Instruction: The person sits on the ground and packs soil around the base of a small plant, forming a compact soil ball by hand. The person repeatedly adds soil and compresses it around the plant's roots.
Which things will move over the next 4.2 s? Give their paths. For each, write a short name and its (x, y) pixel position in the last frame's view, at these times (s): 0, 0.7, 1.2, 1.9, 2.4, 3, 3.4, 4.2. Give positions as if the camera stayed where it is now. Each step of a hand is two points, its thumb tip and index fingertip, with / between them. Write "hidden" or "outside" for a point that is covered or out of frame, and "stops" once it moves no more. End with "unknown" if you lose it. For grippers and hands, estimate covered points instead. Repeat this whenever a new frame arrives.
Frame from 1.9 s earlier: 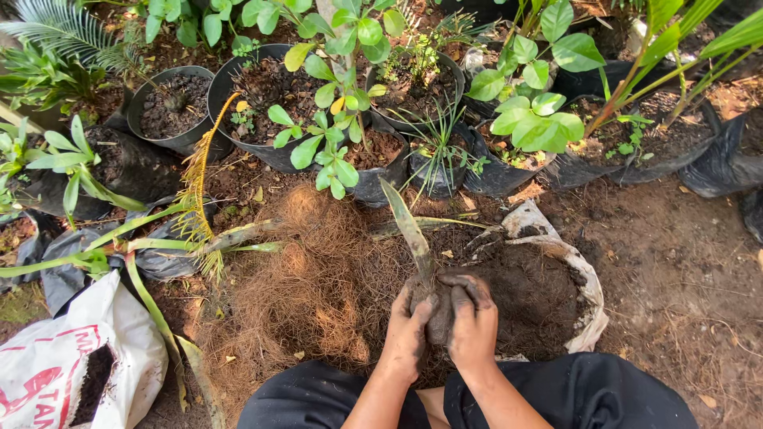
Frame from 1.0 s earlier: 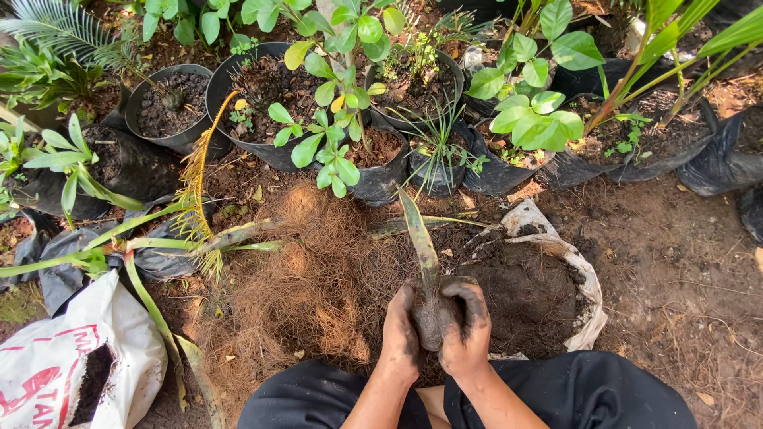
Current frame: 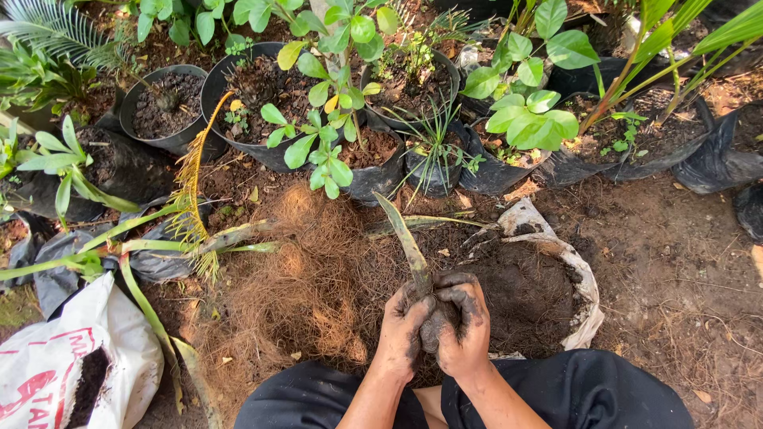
snake plant with soil ball: (433, 316) (431, 313) (423, 304) (436, 303) (419, 308) (425, 310) stops
left hand: (431, 301)/(434, 285) (414, 289)/(423, 266) (401, 282)/(414, 285) (413, 284)/(417, 271) (406, 284)/(410, 283) (410, 287)/(429, 275) (416, 286)/(420, 283) (417, 287)/(419, 281)
right hand: (434, 313)/(440, 299) (445, 299)/(439, 290) (414, 311)/(429, 282) (457, 291)/(451, 283) (412, 316)/(416, 287) (447, 303)/(443, 282) (409, 315)/(427, 282) (441, 291)/(445, 279)

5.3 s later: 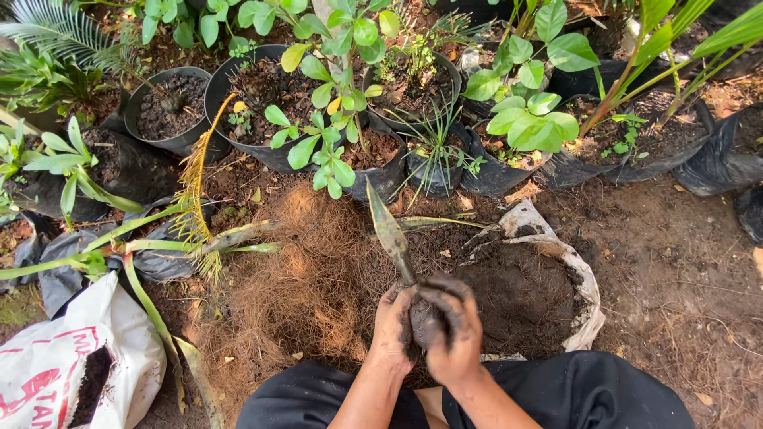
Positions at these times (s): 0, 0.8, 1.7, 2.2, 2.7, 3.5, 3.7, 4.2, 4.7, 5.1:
snake plant with soil ball: (423, 315) (435, 303) (419, 300) (423, 298) (427, 315) (424, 297) (430, 311) (420, 311) (446, 307) (416, 308)
left hand: (414, 287)/(418, 284) (405, 274)/(424, 270) (396, 278)/(417, 272) (397, 276)/(415, 270) (413, 287)/(430, 269) (387, 277)/(411, 263) (413, 283)/(424, 265) (410, 284)/(416, 283) (421, 287)/(428, 267) (400, 279)/(410, 277)
right hand: (430, 316)/(423, 294) (471, 272)/(442, 272) (432, 289)/(427, 276) (411, 301)/(423, 275) (449, 298)/(432, 291) (411, 302)/(420, 281) (452, 289)/(445, 284) (413, 316)/(422, 292) (480, 291)/(463, 286) (434, 306)/(435, 294)

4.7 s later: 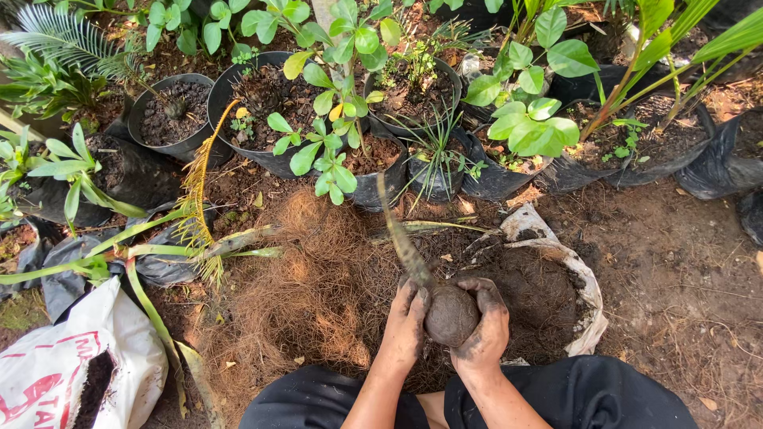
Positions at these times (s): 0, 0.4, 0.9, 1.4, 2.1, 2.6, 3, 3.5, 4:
snake plant with soil ball: (449, 312) (420, 313) (431, 311) (424, 311) (441, 316) (418, 317) (429, 294) (431, 311) (418, 312)
left hand: (425, 292)/(432, 272) (404, 284)/(414, 282) (420, 292)/(429, 280) (413, 290)/(428, 283) (425, 288)/(446, 280) (403, 282)/(415, 287) (396, 277)/(419, 267) (424, 291)/(428, 282) (405, 286)/(408, 281)
right hand: (483, 297)/(467, 291) (438, 311)/(439, 299) (449, 302)/(445, 290) (452, 295)/(446, 291) (471, 296)/(456, 299) (400, 329)/(413, 296) (411, 307)/(421, 283) (449, 292)/(448, 277) (399, 354)/(411, 270)

